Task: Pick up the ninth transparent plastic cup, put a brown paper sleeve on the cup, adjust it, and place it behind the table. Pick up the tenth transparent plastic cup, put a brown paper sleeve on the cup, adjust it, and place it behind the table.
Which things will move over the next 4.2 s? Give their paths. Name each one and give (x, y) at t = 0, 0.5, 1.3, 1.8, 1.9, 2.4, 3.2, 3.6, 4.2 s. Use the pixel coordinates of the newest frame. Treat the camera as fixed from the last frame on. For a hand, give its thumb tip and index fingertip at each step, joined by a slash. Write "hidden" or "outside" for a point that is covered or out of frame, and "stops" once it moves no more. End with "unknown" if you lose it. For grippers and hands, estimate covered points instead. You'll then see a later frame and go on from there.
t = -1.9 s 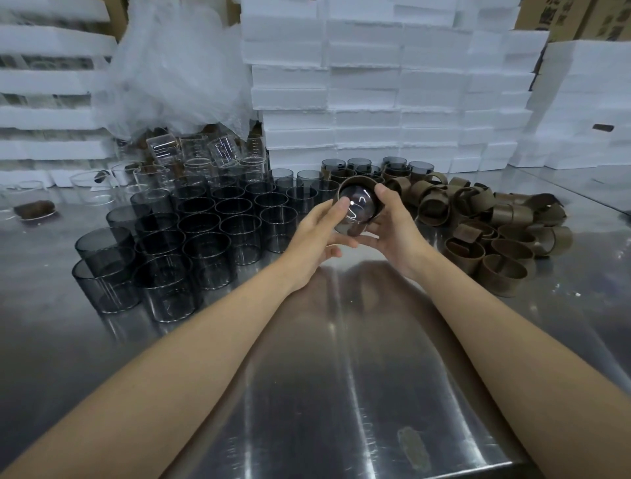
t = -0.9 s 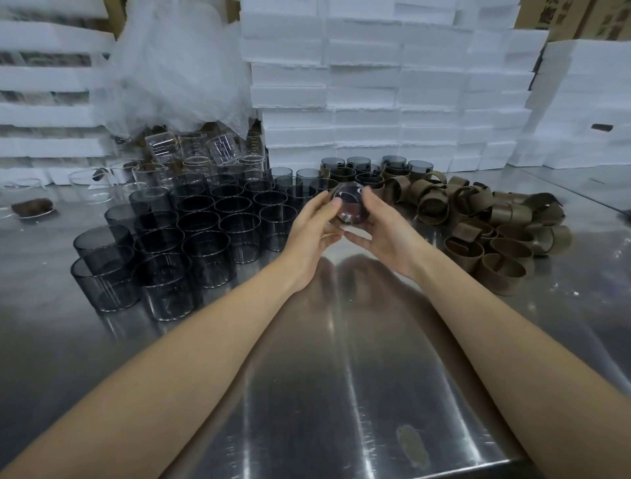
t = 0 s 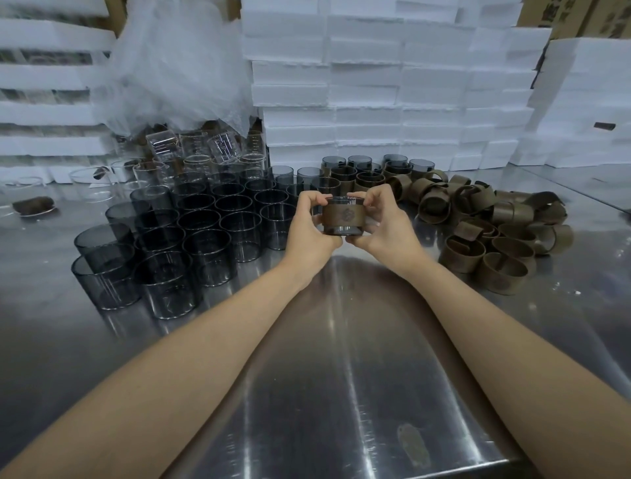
smoky transparent plastic cup: (343, 215) (344, 219) (357, 216) (371, 214) (368, 211) (365, 196) (347, 188) stops
brown paper sleeve: (343, 216) (344, 220) (357, 216) (369, 218) (364, 215) (362, 200) (343, 192) (350, 190) (350, 190)
left hand: (341, 242)/(329, 203) (344, 246)/(330, 208) (342, 247)/(346, 221) (335, 241)/(344, 227) (335, 239)/(345, 226) (334, 236)/(346, 227) (338, 238)/(351, 234) (332, 231)/(345, 228) (328, 217)/(332, 228)
right hand: (345, 234)/(365, 205) (345, 237)/(365, 207) (354, 223)/(371, 202) (378, 213)/(381, 203) (370, 219)/(371, 214) (364, 222)/(360, 202) (355, 218)/(343, 209) (356, 223)/(350, 222) (341, 221)/(338, 224)

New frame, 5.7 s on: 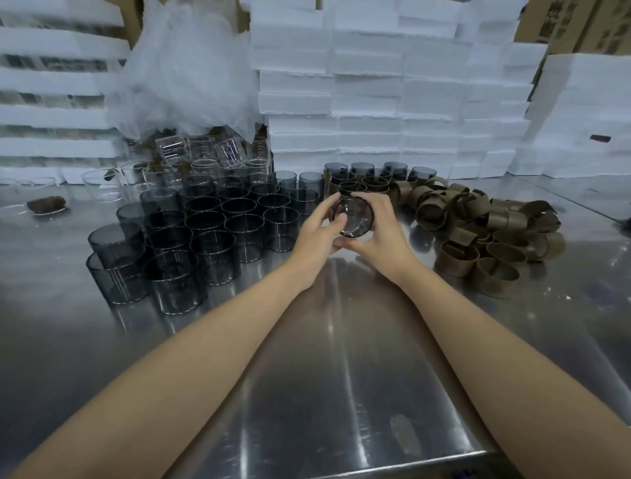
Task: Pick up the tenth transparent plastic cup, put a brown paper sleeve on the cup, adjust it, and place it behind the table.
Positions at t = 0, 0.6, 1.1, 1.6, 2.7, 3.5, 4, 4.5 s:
smoky transparent plastic cup: (353, 215) (348, 217) (342, 227) (340, 225) (358, 219) (359, 203) (353, 215) (346, 214)
left hand: (343, 213)/(342, 192) (332, 207)/(340, 199) (346, 209)/(332, 206) (363, 225)/(334, 206) (341, 212)/(349, 212) (326, 196)/(348, 198) (357, 219)/(351, 188) (359, 219)/(347, 195)
right hand: (334, 240)/(353, 191) (334, 241)/(344, 199) (336, 244)/(334, 202) (335, 248)/(335, 204) (349, 246)/(347, 208) (355, 206)/(365, 191) (360, 200)/(327, 217) (355, 202)/(327, 225)

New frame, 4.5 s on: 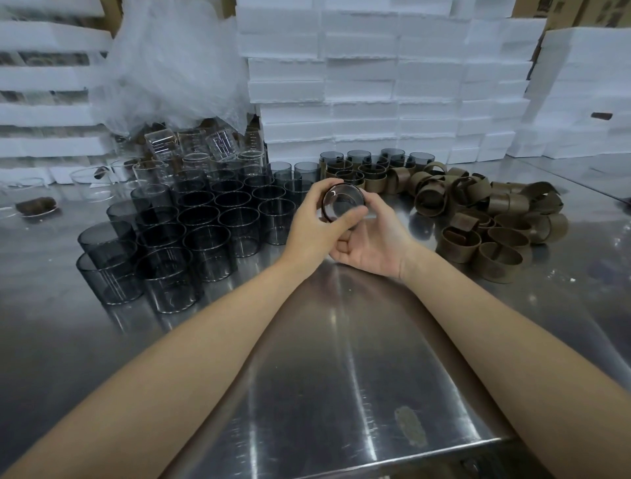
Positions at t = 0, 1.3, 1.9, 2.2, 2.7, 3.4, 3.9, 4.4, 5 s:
smoky transparent plastic cup: (343, 203) (329, 215) (339, 222) (343, 225) (341, 213) (339, 210) (345, 209) (348, 211) (340, 212)
left hand: (357, 208)/(343, 184) (313, 184)/(330, 192) (374, 217)/(364, 179) (336, 189)/(320, 176) (320, 180)/(349, 200) (342, 191)/(334, 201) (322, 188)/(333, 198) (325, 189)/(335, 205) (340, 190)/(347, 200)
right hand: (352, 191)/(324, 216) (338, 196)/(315, 220) (354, 220)/(350, 197) (327, 252)/(343, 228) (343, 250)/(333, 207) (321, 236)/(350, 175) (324, 239)/(348, 175) (338, 243)/(342, 224) (322, 239)/(335, 194)

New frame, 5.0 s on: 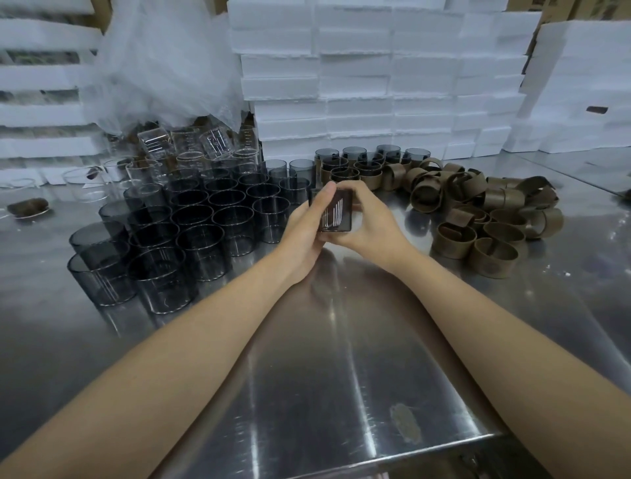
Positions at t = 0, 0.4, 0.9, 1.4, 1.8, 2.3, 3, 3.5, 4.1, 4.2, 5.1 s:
brown paper sleeve: (426, 195) (426, 195) (426, 195) (426, 195) (426, 190) (422, 188) (333, 182) (337, 192) (334, 195) (335, 196) (340, 202)
left hand: (334, 187)/(341, 197) (327, 177)/(343, 196) (319, 184)/(326, 176) (329, 196)/(335, 192) (326, 200)/(329, 190) (328, 200)/(331, 189) (323, 203)/(333, 188) (334, 195)/(342, 190) (324, 207)/(329, 188) (321, 209)/(334, 190) (325, 216)/(306, 179)
right hand: (317, 237)/(330, 191) (326, 232)/(329, 187) (321, 224)/(329, 200) (385, 195)/(383, 190) (396, 199)/(408, 179) (401, 206)/(417, 180) (336, 206)/(340, 201) (338, 212)/(341, 172) (348, 188)/(337, 179) (346, 189)/(338, 184) (352, 194)/(350, 186)

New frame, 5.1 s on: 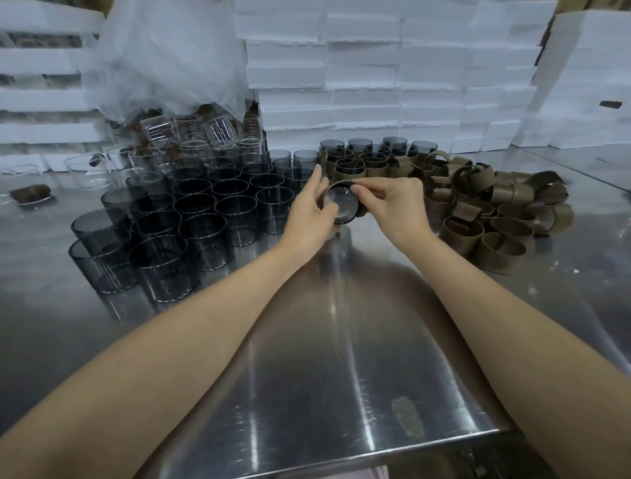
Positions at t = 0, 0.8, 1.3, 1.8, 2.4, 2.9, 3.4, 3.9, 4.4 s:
smoky transparent plastic cup: (341, 204) (345, 190) (346, 186) (338, 192) (346, 201) (345, 209) stops
brown paper sleeve: (345, 193) (348, 173) (347, 173) (338, 177) (346, 204) (345, 211) stops
left hand: (329, 207)/(311, 169) (330, 169)/(344, 181) (322, 166)/(341, 176) (332, 194)/(330, 167) (320, 227)/(335, 180) (330, 228)/(336, 186) (327, 230)/(339, 205) (332, 229)/(334, 183) (328, 231)/(335, 187)
right hand: (357, 186)/(355, 177) (364, 166)/(338, 180) (366, 158)/(337, 172) (353, 193)/(349, 168) (352, 230)/(351, 185) (350, 233)/(350, 198) (351, 235)/(352, 204) (358, 232)/(349, 193) (359, 226)/(351, 183)

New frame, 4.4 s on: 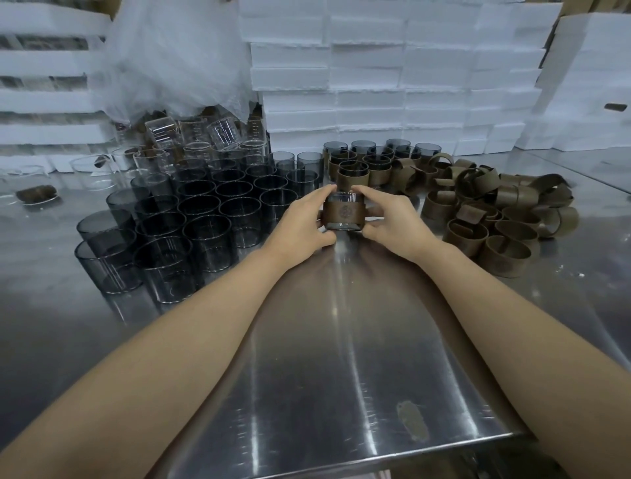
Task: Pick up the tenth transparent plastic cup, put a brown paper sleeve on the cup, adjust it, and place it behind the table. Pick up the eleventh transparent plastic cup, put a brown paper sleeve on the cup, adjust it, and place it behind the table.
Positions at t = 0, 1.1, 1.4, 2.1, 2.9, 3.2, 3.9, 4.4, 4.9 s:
smoky transparent plastic cup: (344, 210) (342, 209) (344, 210) (345, 208) (380, 188) (384, 184) (374, 175) stops
brown paper sleeve: (344, 212) (342, 210) (344, 211) (345, 209) (383, 191) (385, 187) (375, 180) stops
smoky transparent plastic cup: (278, 209) (278, 209) (278, 209) (278, 209) (278, 209) (278, 209) (278, 209) (288, 204) (347, 203)
left hand: (331, 234)/(339, 189) (330, 233)/(335, 190) (330, 235)/(335, 195) (332, 233)/(339, 187) (336, 227)/(341, 215) (337, 227)/(341, 220) (330, 224)/(340, 223) (332, 217)/(340, 191) (348, 207)/(345, 165)
right hand: (363, 228)/(354, 185) (354, 232)/(356, 186) (354, 231)/(365, 201) (345, 219)/(365, 196) (357, 216)/(347, 196) (366, 218)/(369, 191) (355, 225)/(348, 218) (350, 228)/(341, 217) (338, 231)/(345, 192)

